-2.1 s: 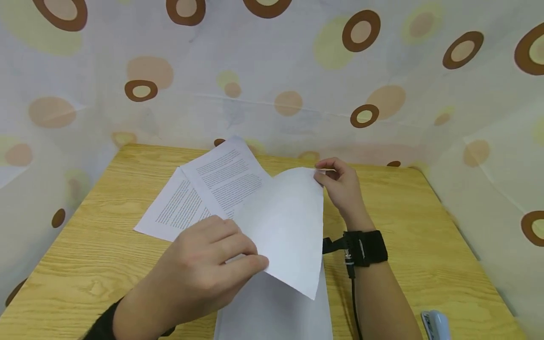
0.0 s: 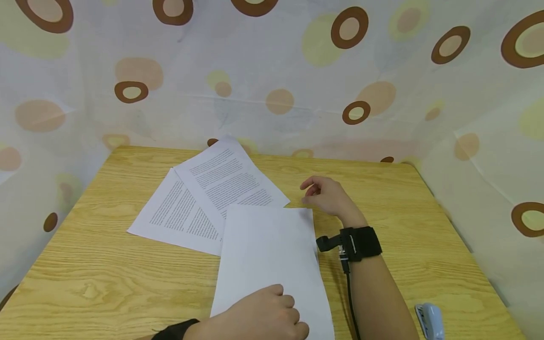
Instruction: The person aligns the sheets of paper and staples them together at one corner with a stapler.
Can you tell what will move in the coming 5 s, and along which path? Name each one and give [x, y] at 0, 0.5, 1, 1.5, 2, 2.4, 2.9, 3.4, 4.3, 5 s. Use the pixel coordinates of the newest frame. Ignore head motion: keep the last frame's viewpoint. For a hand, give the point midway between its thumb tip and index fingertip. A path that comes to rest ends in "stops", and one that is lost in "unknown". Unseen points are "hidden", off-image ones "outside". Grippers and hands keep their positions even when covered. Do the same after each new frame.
left hand: [300, 337] [298, 326] [293, 317] [283, 290] [254, 237] [230, 221] [216, 213] [214, 211] [216, 215] [217, 217]
right hand: [307, 194] [307, 194] [306, 193] [302, 193] [296, 195] [293, 195] [289, 195] [285, 198] [282, 196] [281, 196]

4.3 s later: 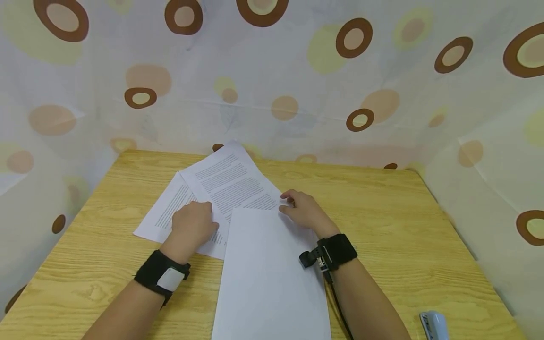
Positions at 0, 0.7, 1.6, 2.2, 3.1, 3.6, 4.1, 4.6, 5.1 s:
printed paper sheet: [233, 185] [232, 187] [234, 186] [228, 168] [236, 147] [242, 141] [255, 134] [262, 149] [266, 163]
left hand: [221, 219] [221, 220] [220, 221] [219, 211] [217, 189] [217, 180] [221, 177] [225, 178] [229, 184]
right hand: [286, 201] [284, 201] [290, 194] [287, 192] [288, 181] [293, 179] [301, 181] [305, 192] [314, 201]

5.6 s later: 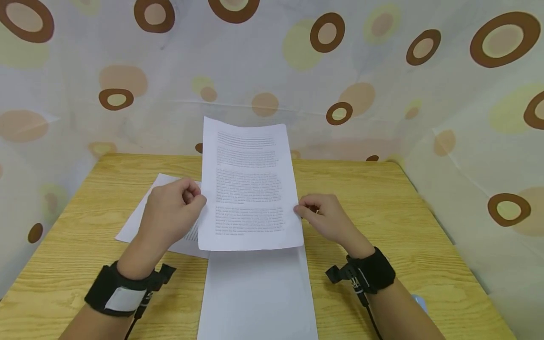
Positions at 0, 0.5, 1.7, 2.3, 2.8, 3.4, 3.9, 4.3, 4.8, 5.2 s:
printed paper sheet: [249, 185] [256, 204] [258, 255] [258, 269] stops
left hand: [207, 197] [220, 209] [218, 266] [220, 281] [218, 290] [211, 289] [202, 282] [196, 276] [186, 265] [183, 257]
right hand: [302, 211] [307, 229] [314, 276] [310, 296] [314, 297] [314, 292] [298, 271] [281, 249] [270, 232] [264, 214]

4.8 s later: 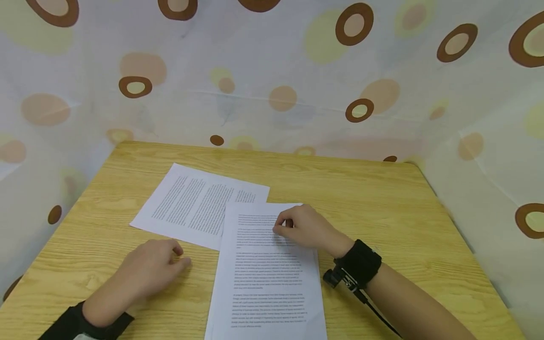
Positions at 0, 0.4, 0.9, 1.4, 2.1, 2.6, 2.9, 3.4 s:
printed paper sheet: [199, 206] [199, 206] [201, 203] [207, 201] [208, 200] [207, 198] [207, 198] [206, 190]
left hand: [197, 256] [194, 248] [190, 237] [166, 218] [158, 217] [161, 217] [160, 219] [159, 201]
right hand: [281, 229] [276, 210] [272, 197] stops

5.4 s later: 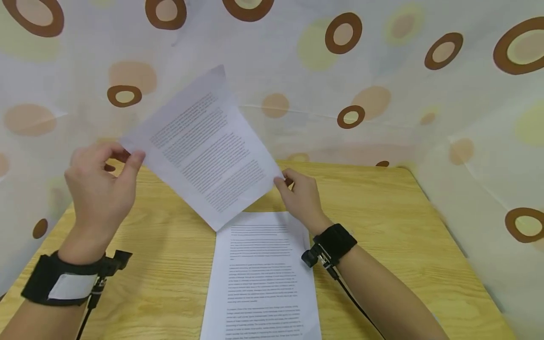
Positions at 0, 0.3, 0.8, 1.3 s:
printed paper sheet: [205, 151] [207, 160] [218, 170] [229, 189]
left hand: [148, 154] [151, 147] [164, 146] [173, 146]
right hand: [282, 180] [287, 189] [297, 207] [305, 229]

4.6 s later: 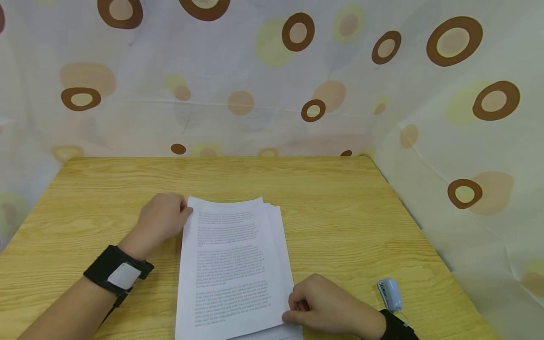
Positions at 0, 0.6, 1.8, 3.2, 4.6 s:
left hand: [198, 211] [189, 226] [196, 251] [248, 207] [248, 210]
right hand: [295, 316] [292, 284] [286, 250] [261, 322] [262, 321]

